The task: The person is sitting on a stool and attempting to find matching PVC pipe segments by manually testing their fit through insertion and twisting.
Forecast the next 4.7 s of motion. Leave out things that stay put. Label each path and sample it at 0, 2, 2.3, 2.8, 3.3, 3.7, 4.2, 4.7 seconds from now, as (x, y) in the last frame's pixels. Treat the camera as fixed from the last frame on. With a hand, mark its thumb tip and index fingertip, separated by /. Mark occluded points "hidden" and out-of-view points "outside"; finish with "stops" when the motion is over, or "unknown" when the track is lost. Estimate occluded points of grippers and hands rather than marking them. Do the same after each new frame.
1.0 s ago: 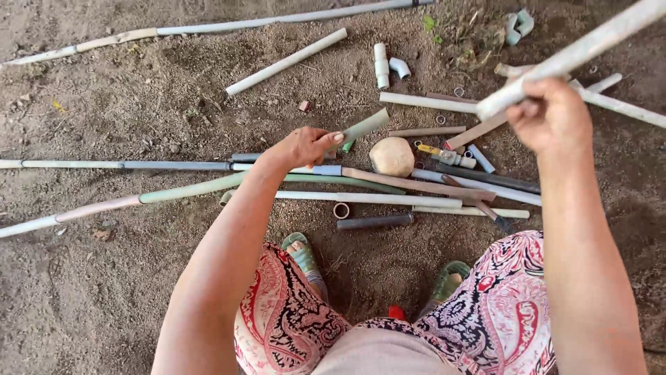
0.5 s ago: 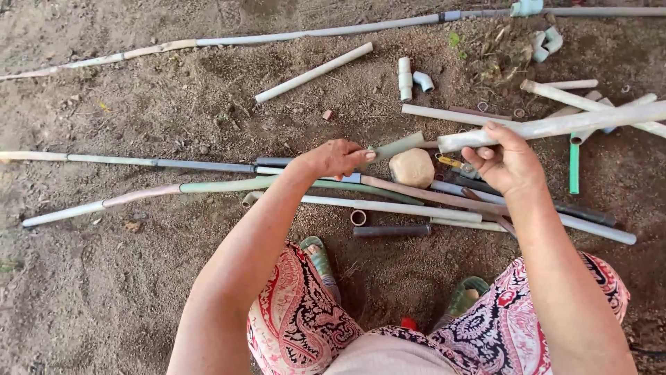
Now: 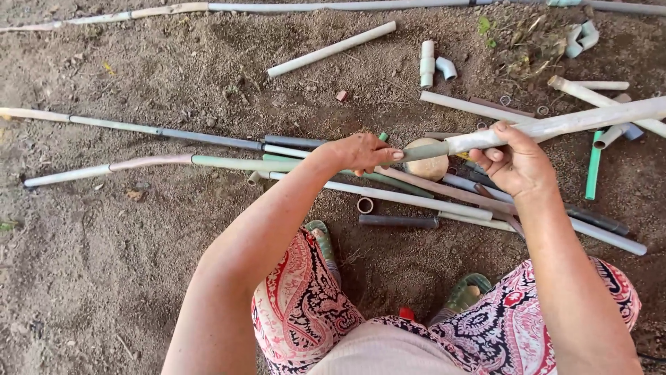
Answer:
long green, pink and white jointed pipe: (224, 162) (188, 143) (191, 159) (196, 168) (187, 172) (190, 167) (181, 171) (189, 172)
thick white PVC pipe: (572, 123) hidden (438, 155) (409, 166) (374, 137) (377, 146) (373, 139) (372, 138)
pinkish-brown pipe with flared end: (447, 191) (447, 191) (447, 191) (447, 191) (447, 191) (448, 189) (470, 159) (491, 140)
left hand: (400, 156)/(387, 168) (311, 165)/(299, 149) (299, 143)/(291, 137) (402, 178)/(407, 146) (384, 152)/(382, 132) (383, 165)/(378, 148) (376, 154)/(376, 143) (375, 151)/(375, 142)

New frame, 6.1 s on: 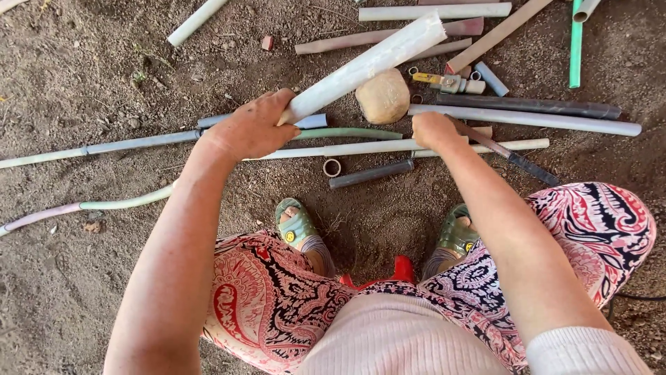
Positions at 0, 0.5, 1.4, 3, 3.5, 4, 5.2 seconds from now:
long green, pink and white jointed pipe: (108, 205) (106, 207) (89, 222) (94, 230) (76, 231) (70, 231) (54, 240)
thick white PVC pipe: (286, 115) (285, 117) (297, 106) (308, 132) (309, 123) (290, 129) (235, 167)
cream PVC pipe: (481, 147) (484, 152) (436, 102) (565, 14) hidden hidden (446, 100)
long white pipe with elbow end: (338, 149) (333, 157) (334, 170) stops
left hand: (292, 135)/(297, 112) (291, 135)/(296, 110) (296, 127)/(305, 100) (306, 147)/(321, 124) (304, 138)/(311, 121) (291, 132)/(296, 123) (245, 174)/(255, 156)
right hand: (414, 135)/(421, 140) (417, 160)/(413, 148) (423, 66)/(434, 55) outside unknown

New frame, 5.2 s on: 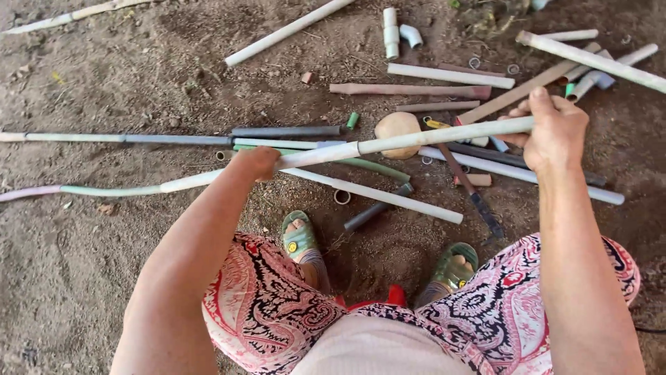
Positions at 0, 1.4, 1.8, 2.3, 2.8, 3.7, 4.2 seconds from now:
long green, pink and white jointed pipe: (92, 192) (91, 187) (93, 185) (93, 186) (103, 183) (171, 154) (193, 126)
thick white PVC pipe: (260, 167) (259, 154) (262, 154) (263, 159) (253, 169) (270, 148) (278, 138)
cream PVC pipe: (453, 133) (482, 118) (468, 118) (457, 125) (426, 138) (428, 124) (415, 132)
left hand: (268, 173)/(279, 161) (262, 163)/(278, 149) (263, 165)/(277, 149) (263, 167)/(278, 153) (339, 170)/(329, 160) (356, 150)/(352, 139) (346, 146)/(345, 141)
right hand: (535, 88)/(523, 99) (606, 68)/(583, 80) (577, 65)/(559, 84) (548, 74)/(536, 88) (499, 91)/(489, 101) (491, 147)/(495, 155) (488, 201)/(489, 174)

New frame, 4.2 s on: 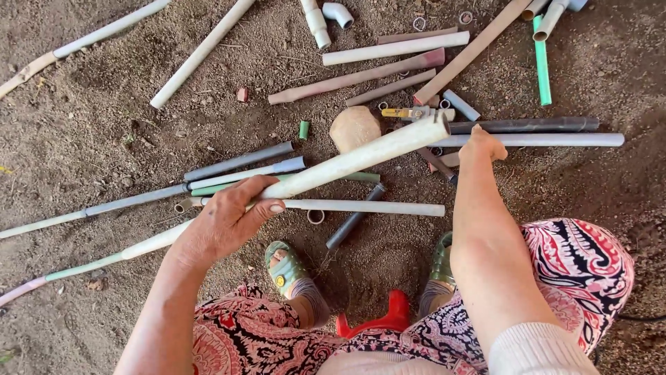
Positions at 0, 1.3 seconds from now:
long green, pink and white jointed pipe: (69, 272) (12, 336)
thick white PVC pipe: (193, 227) (179, 240)
cream PVC pipe: (356, 160) (358, 142)
light blue-grey PVC pipe: (510, 140) outside
left hand: (277, 207)/(279, 192) (291, 189)/(292, 189)
right hand: (480, 166)/(475, 135) outside

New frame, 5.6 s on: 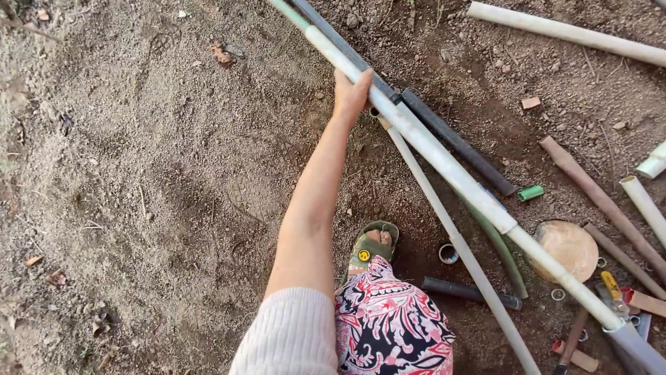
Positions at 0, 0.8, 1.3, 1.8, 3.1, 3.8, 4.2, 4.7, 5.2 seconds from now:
long green, pink and white jointed pipe: (286, 10) (170, 50) (148, 1) (209, 33) (386, 318) (512, 351) (303, 256) (272, 272) (284, 308)
thick white PVC pipe: (408, 127) (343, 198) (298, 126) (302, 106) (446, 298) (531, 320) (392, 255) (374, 265) (388, 290)
cream PVC pipe: (564, 277) (494, 312) (414, 213) (395, 174) (508, 295) (561, 314) (467, 263) (456, 270) (470, 292)
light blue-grey PVC pipe: (637, 352) (555, 353) (540, 310) (551, 289) outside outside (644, 339) (649, 348) (664, 368)
ball valve with yellow handle: (614, 300) (614, 300) (614, 300) (614, 300) (614, 300) (631, 310) outside outside outside
left hand: (372, 71)/(353, 65) (311, 159)/(283, 155) (290, 100)/(252, 91) (368, 109)/(355, 81) outside outside outside outside outside
right hand: (663, 332)/(662, 336) (630, 298)/(630, 302) (610, 326)/(610, 329) outside/(656, 345) outside (621, 305)/(618, 304) outside outside outside

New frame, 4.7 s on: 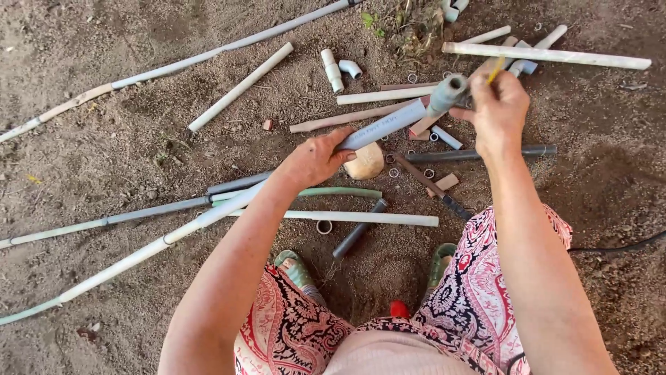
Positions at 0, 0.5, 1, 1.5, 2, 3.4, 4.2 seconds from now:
long green, pink and white jointed pipe: (25, 314) (23, 315) (29, 313) (44, 306) (48, 305) (76, 241) (52, 271)
thick white PVC pipe: (114, 270) (114, 270) (116, 269) (125, 268) (133, 264) (154, 222) (133, 242)
cream PVC pipe: (183, 231) (185, 232) (186, 233) (191, 233) (197, 229) (205, 204) (193, 216)
ball valve with yellow handle: (453, 92) (481, 85) (482, 90) (476, 96) (417, 154) (387, 179) (387, 179)
long tan pipe: (477, 75) (477, 75) (477, 75) (477, 75) (477, 75) (465, 93) (461, 92)
left hand: (353, 155)/(352, 127) (358, 161)/(357, 137) (358, 164)/(356, 140) (357, 168)/(357, 145) (358, 167)/(354, 145) (347, 167)/(345, 147) (349, 164)/(344, 147)
right hand: (479, 79)/(473, 77) (520, 73)/(509, 75) (507, 75)/(502, 79) (506, 89)/(492, 78) (437, 137)/(439, 140) (425, 143)/(429, 125) (415, 121)/(417, 126)

